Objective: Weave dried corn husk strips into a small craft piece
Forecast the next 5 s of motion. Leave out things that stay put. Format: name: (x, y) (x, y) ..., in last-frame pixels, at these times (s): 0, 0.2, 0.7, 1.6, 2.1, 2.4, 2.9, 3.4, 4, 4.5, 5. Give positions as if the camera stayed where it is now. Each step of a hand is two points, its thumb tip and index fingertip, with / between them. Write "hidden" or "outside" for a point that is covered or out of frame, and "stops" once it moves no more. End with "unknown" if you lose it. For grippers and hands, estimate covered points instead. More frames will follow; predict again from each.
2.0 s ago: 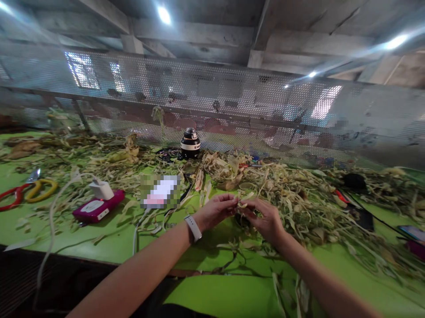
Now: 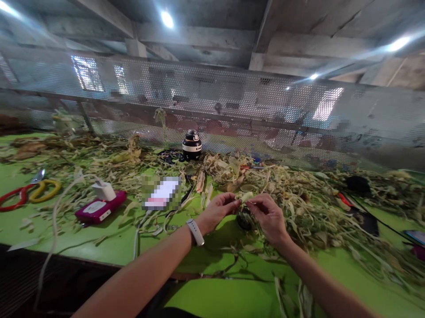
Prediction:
small woven corn husk piece: (244, 201) (243, 205) (240, 209) (238, 211) (240, 212) (241, 209) (240, 211) (241, 208) stops
left hand: (243, 204)/(240, 203) (244, 207)/(241, 207) (245, 215)/(242, 214) (243, 215)/(239, 214) (241, 214)/(238, 213) (242, 213)/(239, 211) (244, 216)/(240, 215) (244, 212)/(241, 210) (243, 208)/(236, 204) stops
right hand: (248, 204)/(248, 205) (247, 208)/(243, 209) (242, 217)/(241, 215) (241, 214)/(242, 215) (241, 215)/(242, 216) (243, 209)/(249, 211) (241, 213)/(246, 214) (240, 210)/(245, 211) (242, 205)/(244, 206) stops

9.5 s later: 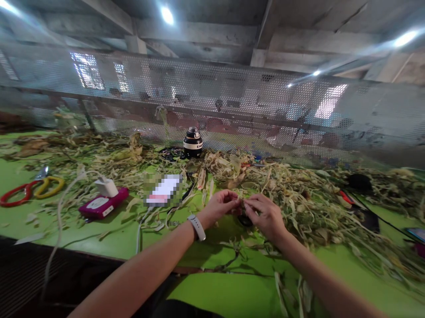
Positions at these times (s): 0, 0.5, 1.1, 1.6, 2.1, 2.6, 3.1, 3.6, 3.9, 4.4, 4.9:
left hand: (243, 202)/(237, 200) (246, 205)/(240, 202) (246, 205)/(243, 201) (246, 210)/(247, 205) (247, 210)/(246, 206) (246, 213)/(245, 207) (244, 207)/(243, 204) (245, 205)/(241, 199) (246, 206)/(241, 200) (247, 209)/(241, 202) (246, 205)/(241, 202)
right hand: (248, 204)/(241, 202) (245, 203)/(249, 202) (246, 202)/(248, 205) (246, 208)/(249, 209) (247, 206)/(255, 204) (244, 206)/(247, 203) stops

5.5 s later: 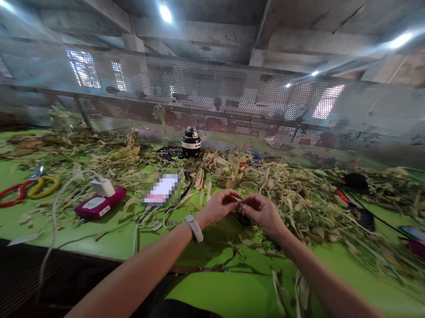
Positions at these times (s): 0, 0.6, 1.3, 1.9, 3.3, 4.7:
small woven corn husk piece: (240, 204) (240, 204) (241, 206) (246, 211) (243, 212) (243, 206)
left hand: (244, 206)/(241, 200) (244, 206)/(239, 201) (241, 207)/(243, 206) (243, 209)/(246, 205) (248, 217)/(245, 213) (244, 205)/(239, 210)
right hand: (242, 207)/(243, 202) (243, 208)/(241, 205) (244, 203)/(245, 207) (243, 202)/(246, 206) (243, 204)/(252, 215) (246, 201)/(249, 208)

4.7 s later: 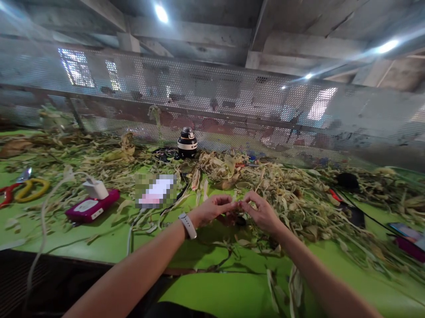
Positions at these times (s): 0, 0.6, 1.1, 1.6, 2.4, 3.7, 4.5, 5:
small woven corn husk piece: (238, 206) (237, 198) (237, 198) (236, 198) (236, 197) (239, 205) (239, 211) (240, 213)
left hand: (239, 205)/(235, 210) (237, 198)/(229, 203) (237, 198)/(232, 201) (240, 199)/(233, 204) (237, 197)/(232, 205) (244, 217)/(243, 204) (244, 213)/(246, 213) (243, 218)/(241, 222)
right hand: (241, 201)/(245, 208) (246, 193)/(246, 202) (235, 205)/(235, 212) (236, 207)/(236, 215) (235, 206)/(234, 212) (241, 198)/(247, 210) stops

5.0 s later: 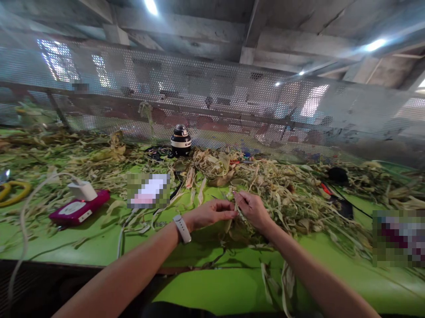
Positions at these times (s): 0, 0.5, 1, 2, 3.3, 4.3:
small woven corn husk piece: (234, 209) (232, 207) (232, 208) (228, 210) (226, 200) (229, 215)
left hand: (238, 214)/(235, 219) (233, 201)/(232, 203) (233, 206)/(232, 207) (227, 211)/(224, 214) (234, 197)/(230, 197) (239, 224)/(236, 230)
right hand: (235, 194)/(243, 207) (234, 198)/(238, 211) (233, 198)/(235, 210) (228, 204)/(236, 218) (228, 207)/(231, 216) (228, 206)/(237, 219)

